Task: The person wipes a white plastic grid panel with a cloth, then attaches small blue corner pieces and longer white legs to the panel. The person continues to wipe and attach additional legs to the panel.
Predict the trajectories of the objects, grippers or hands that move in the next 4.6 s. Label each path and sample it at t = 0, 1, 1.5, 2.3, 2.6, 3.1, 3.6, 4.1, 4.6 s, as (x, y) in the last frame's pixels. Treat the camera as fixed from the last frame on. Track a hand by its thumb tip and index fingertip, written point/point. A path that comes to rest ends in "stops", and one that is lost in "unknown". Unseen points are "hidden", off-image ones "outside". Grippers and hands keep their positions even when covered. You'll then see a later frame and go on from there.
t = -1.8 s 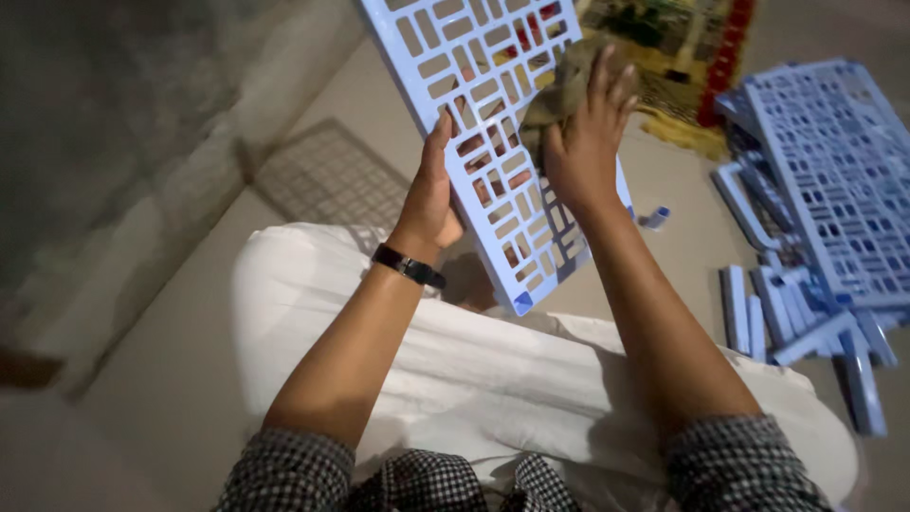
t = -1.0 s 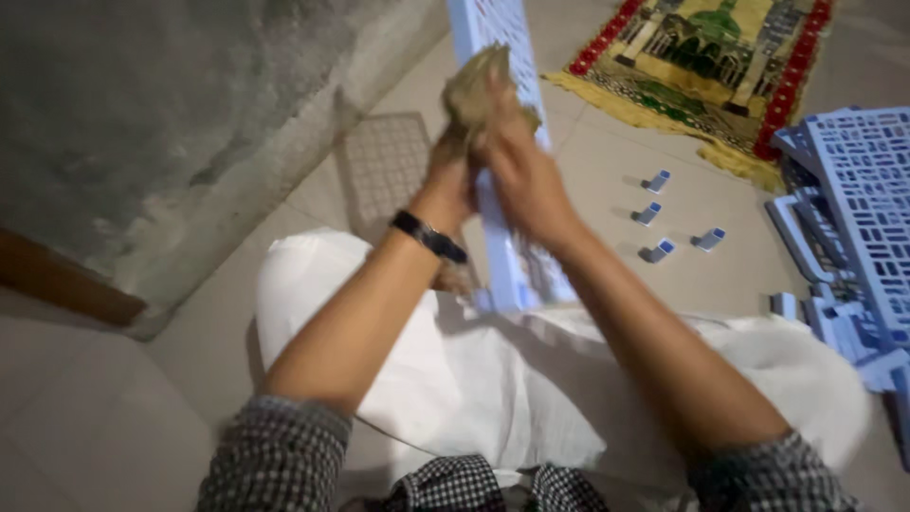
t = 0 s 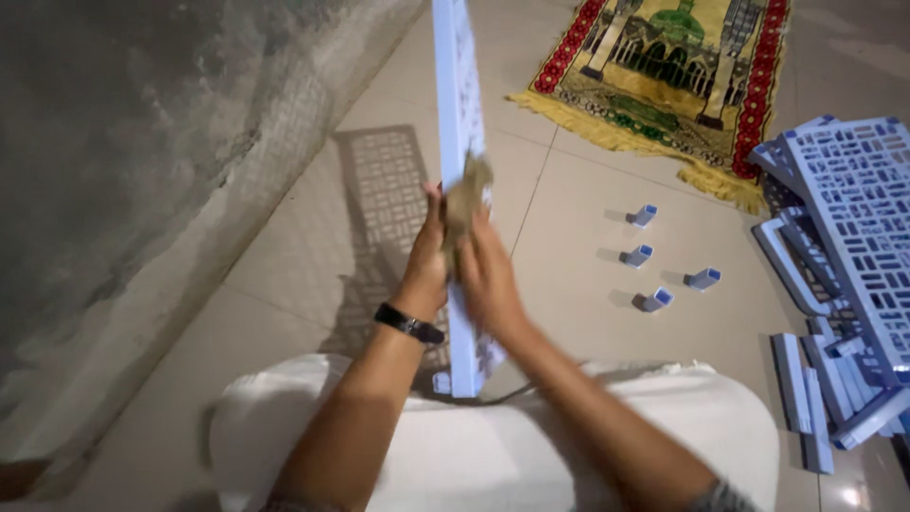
pale blue plastic grid panel: (459, 178) (493, 175) (513, 145) (524, 148) (523, 141) (523, 140) (443, 126) (419, 164) (392, 215)
olive green cloth: (466, 202) (531, 2) outside outside outside outside (508, 127) (463, 81) (515, 238)
left hand: (426, 195)/(476, 196) (489, 259)/(489, 197) (477, 266)/(487, 208) (500, 139)/(501, 112) (504, 145)/(508, 117) (497, 156)/(504, 132) (413, 206)/(410, 156) (389, 232)/(380, 171) (353, 259)/(333, 212)
right hand: (463, 238)/(465, 199) (525, 34)/outside outside outside outside outside (519, 102)/(538, 77) (463, 89)/(477, 55) (506, 241)/(516, 229)

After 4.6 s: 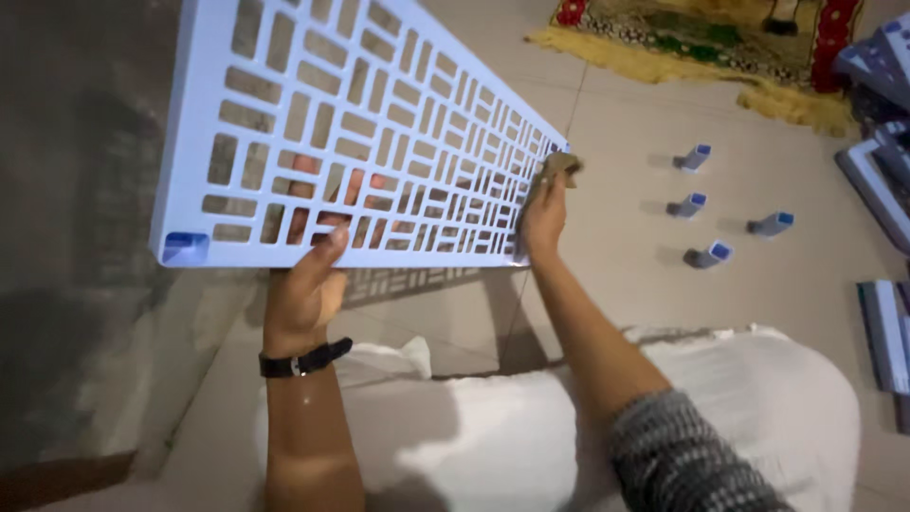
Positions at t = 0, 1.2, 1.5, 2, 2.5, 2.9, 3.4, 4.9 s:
pale blue plastic grid panel: (398, 164) (392, 174) (393, 179) (394, 198) (347, 179) (360, 181) (356, 195) (460, 205)
olive green cloth: (555, 174) (521, 173) (562, 171) (288, 228) (506, 175) (249, 201) (497, 158) (612, 206)
left hand: (345, 231)/(315, 158) (262, 211)/(254, 172) (264, 206)/(266, 171) (209, 266)/(255, 191) (193, 224)/(246, 174) (234, 229)/(244, 187) (238, 228)/(230, 183) (395, 226)/(360, 199)
right hand: (543, 177)/(557, 161) (527, 184)/(527, 158) (567, 184)/(571, 176) (291, 262)/(293, 223) (520, 180)/(509, 168) (311, 220)/(286, 184) (501, 151)/(502, 126) (621, 192)/(640, 175)

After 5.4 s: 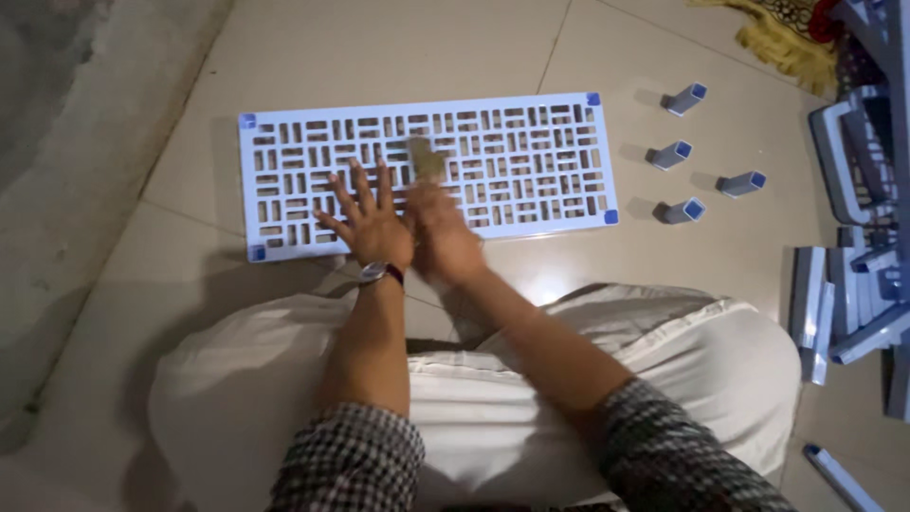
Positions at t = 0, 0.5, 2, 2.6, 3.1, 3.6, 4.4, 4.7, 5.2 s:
pale blue plastic grid panel: (429, 174) (429, 174) (453, 182) (433, 149) (411, 160) (432, 160) (452, 185) (457, 193) (439, 170)
olive green cloth: (424, 168) (578, 91) (567, 122) (359, 145) (312, 211) (361, 225) (410, 113) (465, 155) (644, 209)
left hand: (406, 199)/(380, 161) (413, 192)/(382, 158) (277, 176)/(294, 180) (261, 166)/(281, 170) (213, 163)/(256, 154) (269, 187)/(277, 169) (293, 191)/(285, 197) (286, 197)/(283, 215) (287, 182)/(259, 184)
right hand: (435, 219)/(425, 186) (583, 141)/(585, 96) (584, 109)/(579, 121) (405, 158)/(392, 140) (262, 253)/(268, 223) (376, 257)/(384, 239) (431, 138)/(427, 116) (490, 151)/(476, 133) (663, 210)/(658, 201)

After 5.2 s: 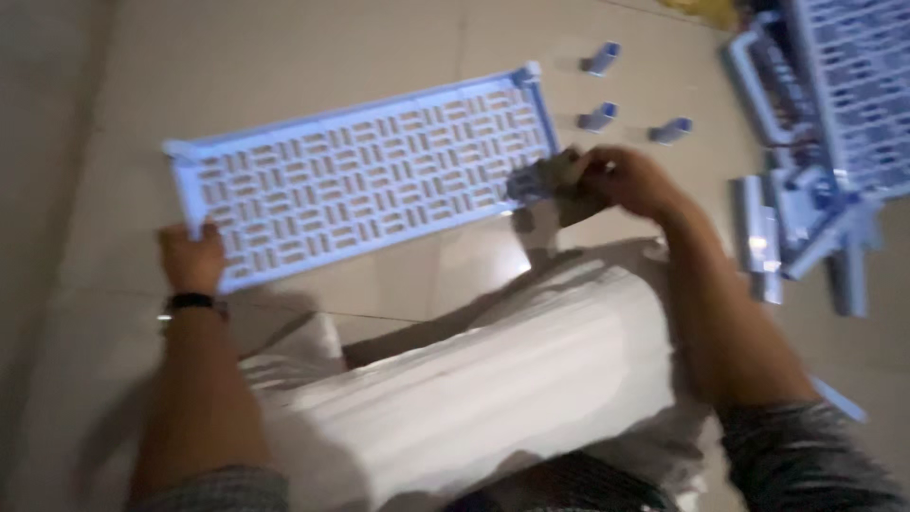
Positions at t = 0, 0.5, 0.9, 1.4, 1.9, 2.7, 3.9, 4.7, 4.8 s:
pale blue plastic grid panel: (370, 178) (369, 173) (373, 175) (359, 169) (352, 166) stops
olive green cloth: (566, 185) (567, 244) stops
short blue plastic leg: (610, 190) (610, 190) (589, 152) (548, 180) (534, 186) (532, 196) (544, 197) stops
short blue plastic leg: (600, 117) (600, 117) (600, 117) (600, 117) (600, 117) (600, 117) (568, 100) (537, 82) (535, 82)
left hand: (209, 217)/(179, 225) (334, 217)/(294, 187) (419, 258)/(407, 217) (400, 254)/(387, 219) (391, 250)/(395, 217) (402, 250)/(395, 222) (436, 250)/(429, 210) (427, 229)/(400, 189) (427, 229)/(400, 190)
right hand: (583, 183)/(577, 175) (621, 141)/(635, 140) (586, 146)/(598, 151) (561, 169)/(570, 161) (552, 180)/(565, 167) (547, 192)/(561, 178) (568, 86)/(581, 83) (534, 79)/(552, 65) (534, 79)/(553, 66)

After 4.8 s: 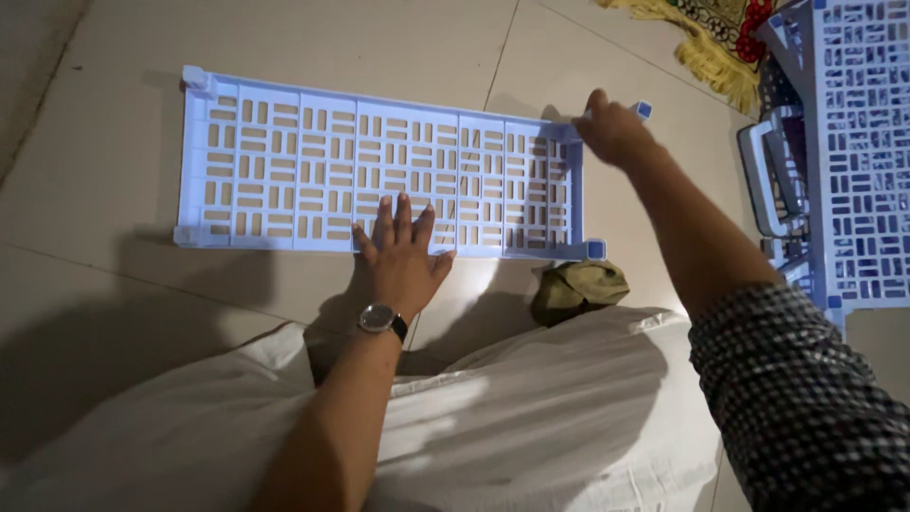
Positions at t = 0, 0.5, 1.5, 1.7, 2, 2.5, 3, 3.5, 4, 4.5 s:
pale blue plastic grid panel: (387, 174) (387, 174) (387, 174) (387, 174) (387, 174) (408, 211) (406, 220) (430, 214) (411, 188) (441, 178)
short blue plastic leg: (580, 125) (592, 132) (624, 130) stops
short blue plastic leg: (691, 204) (691, 204) (706, 194) (664, 198) (373, 219) (170, 161) (192, 163) (196, 154) (202, 143) (202, 143)
left hand: (452, 254)/(430, 209) (457, 255)/(437, 211) (477, 258)/(467, 216) (380, 225)/(371, 198) (237, 239)/(230, 229) (271, 234)/(258, 203) (258, 232)/(264, 210) (262, 253)/(273, 220) (268, 257)/(247, 190) (273, 252)/(242, 182)
right hand: (577, 121)/(596, 112) (588, 125)/(609, 121) (694, 184)/(704, 173) (666, 182)/(658, 145) (406, 176)/(402, 162) (215, 111)/(250, 106) (232, 114)/(265, 109) (223, 113)/(251, 98) (364, 111)/(384, 70) (636, 121)/(653, 105)

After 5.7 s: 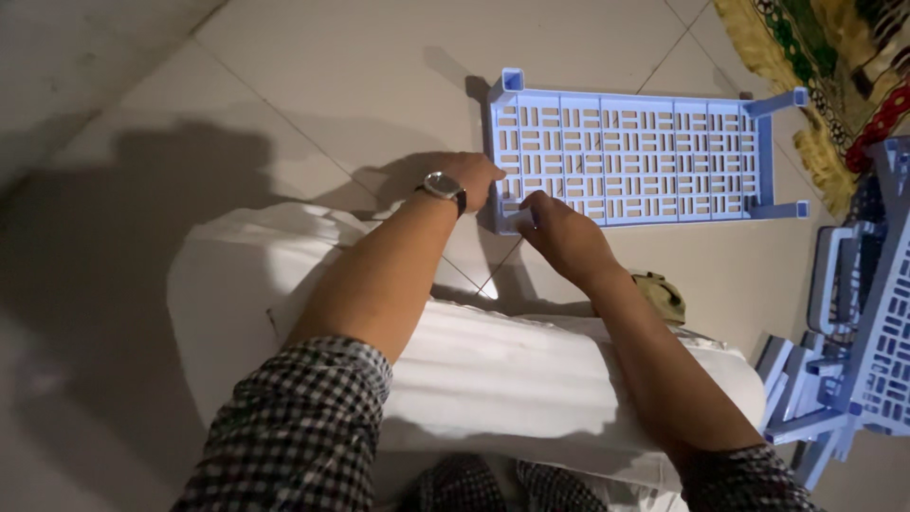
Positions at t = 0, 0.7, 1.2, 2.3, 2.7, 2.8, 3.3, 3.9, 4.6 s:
pale blue plastic grid panel: (633, 159) (643, 154) (666, 161) (905, 45) (678, 159) (651, 184) (639, 148) (639, 148) (628, 157)
olive green cloth: (658, 297) (658, 297) (658, 297) (658, 297) (658, 297) (658, 297) (658, 297) (658, 297) (774, 216)
short blue plastic leg: (781, 210) (781, 210) (781, 210) (859, 281) (880, 300) hidden hidden hidden hidden
short blue plastic leg: (518, 220) (516, 221) (533, 204) (494, 202) (480, 201) (471, 209) hidden hidden hidden
left hand: (484, 186)/(503, 175) (497, 173)/(508, 168) (501, 186)/(516, 178) (502, 119)/(469, 115) (498, 134)/(487, 131) (491, 142)/(483, 138) (529, 141)/(507, 87) (549, 145)/(543, 89) (474, 109)/(462, 110)
right hand: (519, 225)/(530, 210) (512, 242)/(526, 214) (529, 249)/(568, 189) outside (869, 249)/(851, 221) (817, 262)/(802, 241) (820, 230)/(871, 237) (737, 216)/(771, 190) (880, 199)/(860, 203)

